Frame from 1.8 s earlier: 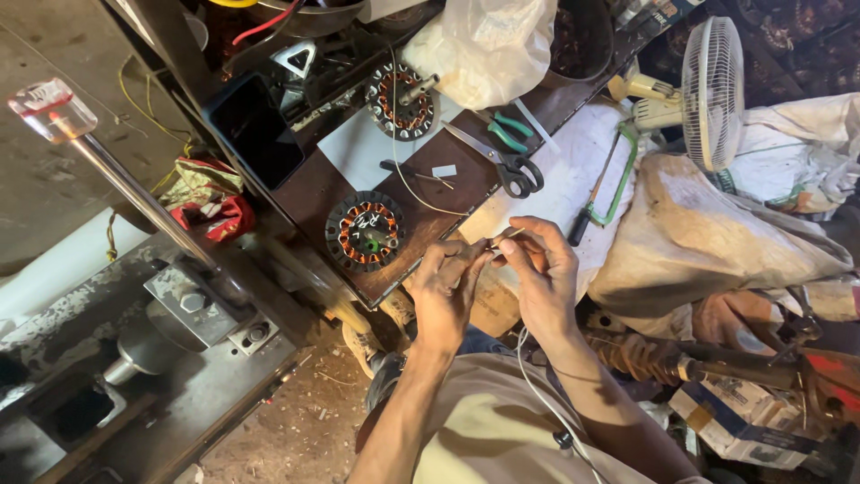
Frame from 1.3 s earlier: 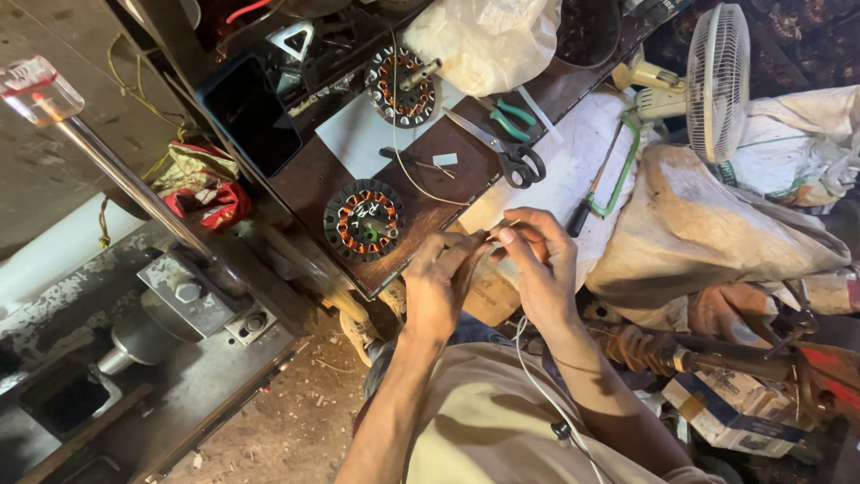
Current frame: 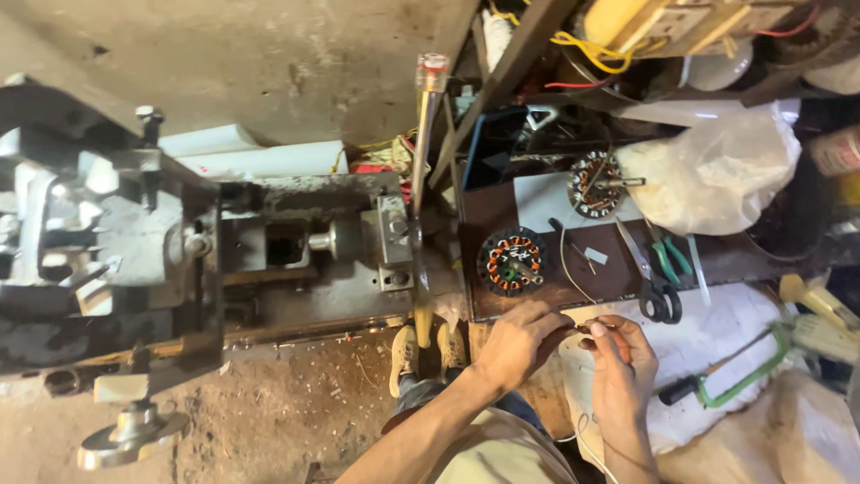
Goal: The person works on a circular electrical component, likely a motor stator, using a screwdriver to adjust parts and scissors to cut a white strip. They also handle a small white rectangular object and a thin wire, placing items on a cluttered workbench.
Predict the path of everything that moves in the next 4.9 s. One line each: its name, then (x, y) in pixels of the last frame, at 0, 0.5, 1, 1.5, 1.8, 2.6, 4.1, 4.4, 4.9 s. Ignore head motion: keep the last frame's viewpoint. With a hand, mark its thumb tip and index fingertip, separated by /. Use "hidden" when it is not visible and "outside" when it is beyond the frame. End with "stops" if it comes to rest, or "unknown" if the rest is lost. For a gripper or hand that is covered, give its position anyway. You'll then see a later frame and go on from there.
short thin cream wire sleeve: (580, 329) (558, 317) (538, 307) (520, 298) (512, 296) stops
left hand: (568, 337)/(567, 323) (568, 349)/(568, 318) (562, 363)/(562, 335) (564, 392)/(573, 377) (541, 381)/(545, 364) (498, 281)/(497, 269) (582, 313)/(571, 294) (582, 313)/(569, 294) (567, 312)/(575, 284)
right hand: (599, 335)/(603, 322) (577, 332)/(578, 319) (543, 333)/(547, 316) (526, 303)/(532, 298) (530, 296)/(539, 287) (591, 287)/(597, 274) (597, 305)/(604, 288) (602, 305)/(610, 288) (595, 300)/(604, 287)

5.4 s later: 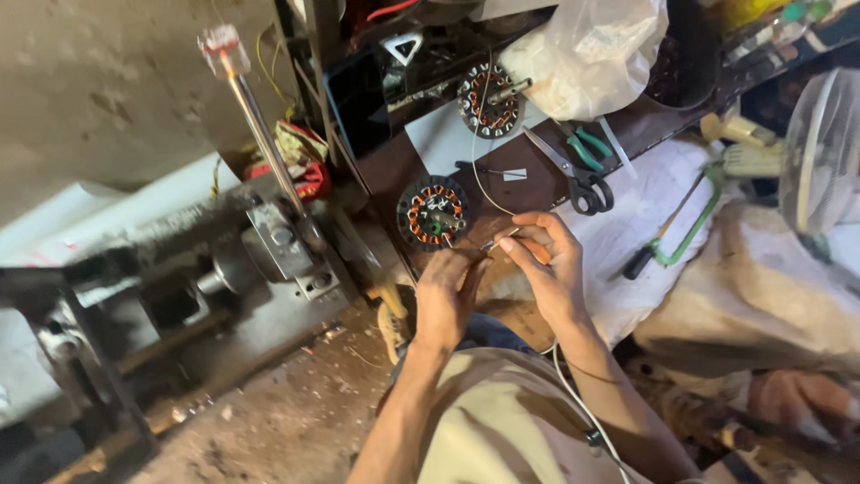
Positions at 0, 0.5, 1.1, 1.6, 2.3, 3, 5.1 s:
black-handled scissors: (571, 173) (571, 173) (571, 173) (594, 182) (537, 275) (535, 266) hidden
small white rectangular paper piece: (515, 175) (515, 175) (515, 175) (539, 178) (509, 218) (514, 214) (543, 181)
left hand: (485, 263)/(479, 255) (474, 288)/(477, 274) (524, 322)/(519, 310) (559, 177)/(531, 168) (518, 221)/(512, 212) (515, 217)/(508, 209) (583, 280)/(574, 269)
right hand: (505, 244)/(515, 220) (466, 288)/(469, 255) (569, 207)/(576, 191) (600, 215)/(610, 176) (563, 296)/(534, 283) (546, 300)/(528, 258) unknown

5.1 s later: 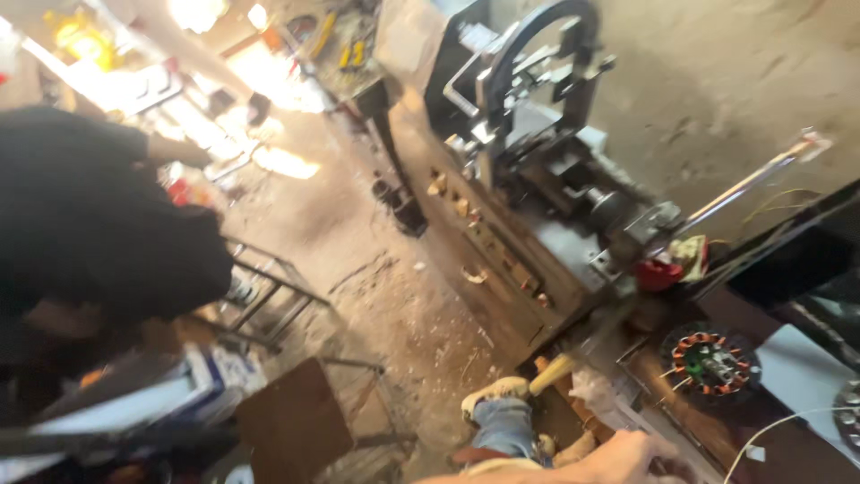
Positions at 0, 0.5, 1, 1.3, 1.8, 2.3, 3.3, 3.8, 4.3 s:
left hand: (675, 480)/(680, 473) outside (666, 448)/(690, 440) (661, 427)/(671, 410) (670, 381)/(699, 376) (677, 406)/(695, 394) (695, 352)/(703, 330) (690, 350)/(679, 330) (687, 359)/(703, 332)

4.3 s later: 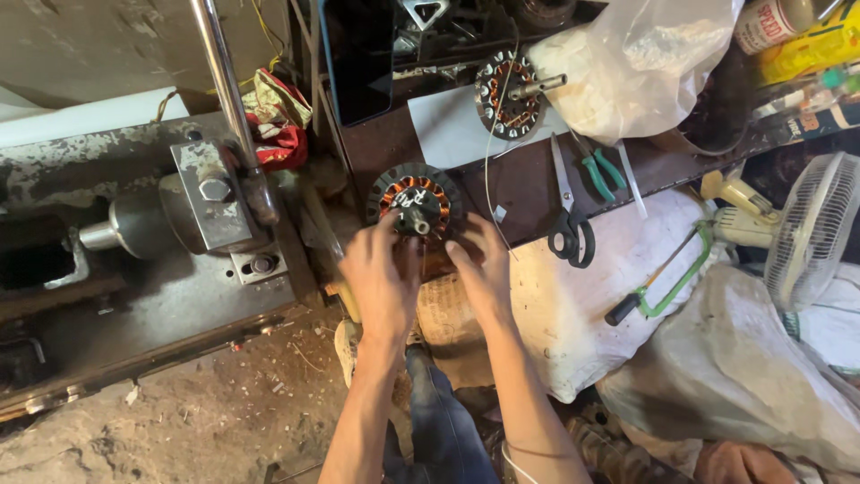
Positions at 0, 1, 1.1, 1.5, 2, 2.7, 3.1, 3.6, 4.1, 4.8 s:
black stator with copper coils and white lettering: (415, 204) (407, 201) (407, 198) (400, 195) stops
black-handled scissors: (567, 208) (567, 208) (567, 208) (567, 208) (567, 208) (567, 208) (567, 208) (567, 208) (574, 196) (553, 259)
small white rectangular paper piece: (499, 214) (499, 214) (499, 214) (499, 214) (519, 199) (593, 228) (603, 233) (576, 237) (547, 237) (596, 220)
left hand: (413, 244)/(391, 213) (365, 398)/(353, 384) (369, 406)/(358, 391) (516, 325)/(514, 308) (526, 200)/(520, 195) (594, 235)/(586, 224) (611, 249)/(608, 225) (592, 248)/(588, 230) (560, 239)/(552, 230) (609, 221)/(602, 206)
right hand: (448, 245)/(461, 214) (429, 232)/(449, 213) (433, 230)/(451, 210) (580, 227)/(586, 213) (620, 248)/(625, 228) (607, 245)/(620, 231) (610, 238)/(610, 235) (590, 238)/(593, 226) (592, 229)/(598, 202) (610, 322)/(583, 260)

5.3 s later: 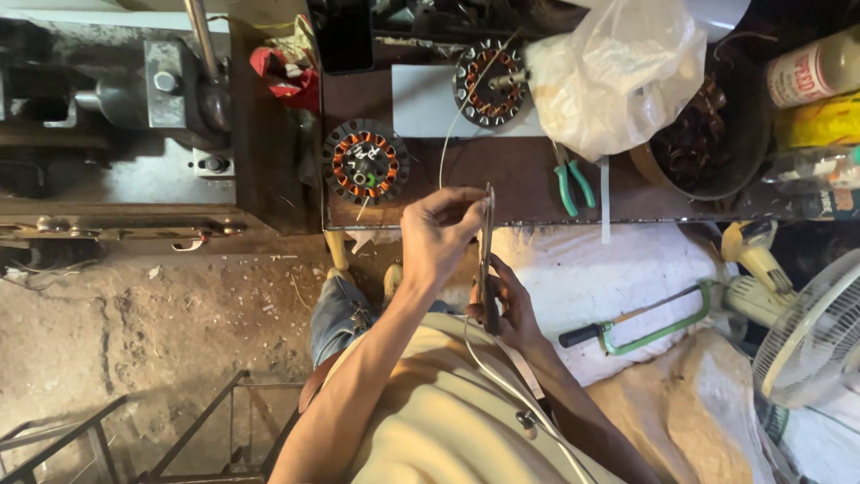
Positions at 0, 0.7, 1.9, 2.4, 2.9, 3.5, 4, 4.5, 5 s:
black-handled scissors: (486, 262) (489, 266) (506, 260) (508, 258) (534, 241) (541, 214) (513, 187) stops
small white rectangular paper piece: (484, 203) (488, 203) (526, 199) (523, 202) (476, 246) (454, 252) (437, 256) hidden hidden
left hand: (483, 204)/(483, 196) (482, 205)/(487, 194) (514, 206)/(518, 194) (515, 207)/(518, 196) (470, 251)/(470, 245) (457, 288)/(457, 278) (433, 258)/(434, 251) (374, 238)/(366, 204) (358, 217)/(360, 204)
right hand: (468, 311)/(484, 254) (486, 315)/(494, 261) (493, 302)/(501, 252) (492, 300)/(508, 248) (553, 279)/(523, 224) (535, 232)/(533, 195) (496, 232)/(506, 208) (401, 242)/(404, 229) (372, 221)/(379, 206)

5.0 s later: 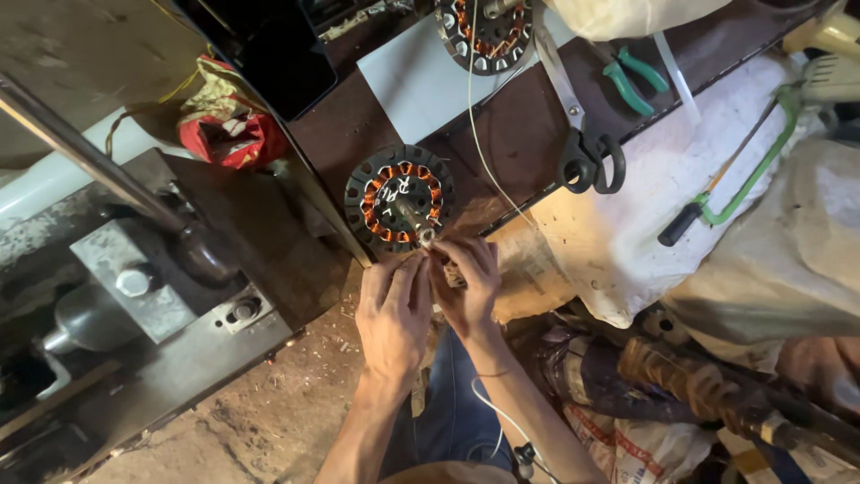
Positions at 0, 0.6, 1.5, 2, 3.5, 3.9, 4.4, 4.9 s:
black stator with copper coils and white lettering: (399, 199) (399, 199) (399, 199) (399, 199) (392, 205) (392, 218) (387, 215) (392, 220)
left hand: (424, 271)/(419, 256) (443, 269)/(434, 252) (442, 271)/(435, 249) (436, 280)/(429, 269) (387, 274)/(373, 231) (389, 288)/(382, 254) (404, 268)/(394, 257) (498, 339)/(498, 330)
right hand: (431, 255)/(435, 240) (424, 251)/(437, 240) (431, 244)/(448, 234) (423, 236)/(427, 212) (422, 240)/(445, 203) (417, 227)/(436, 202) (413, 219)/(434, 186) (455, 236)/(453, 220)

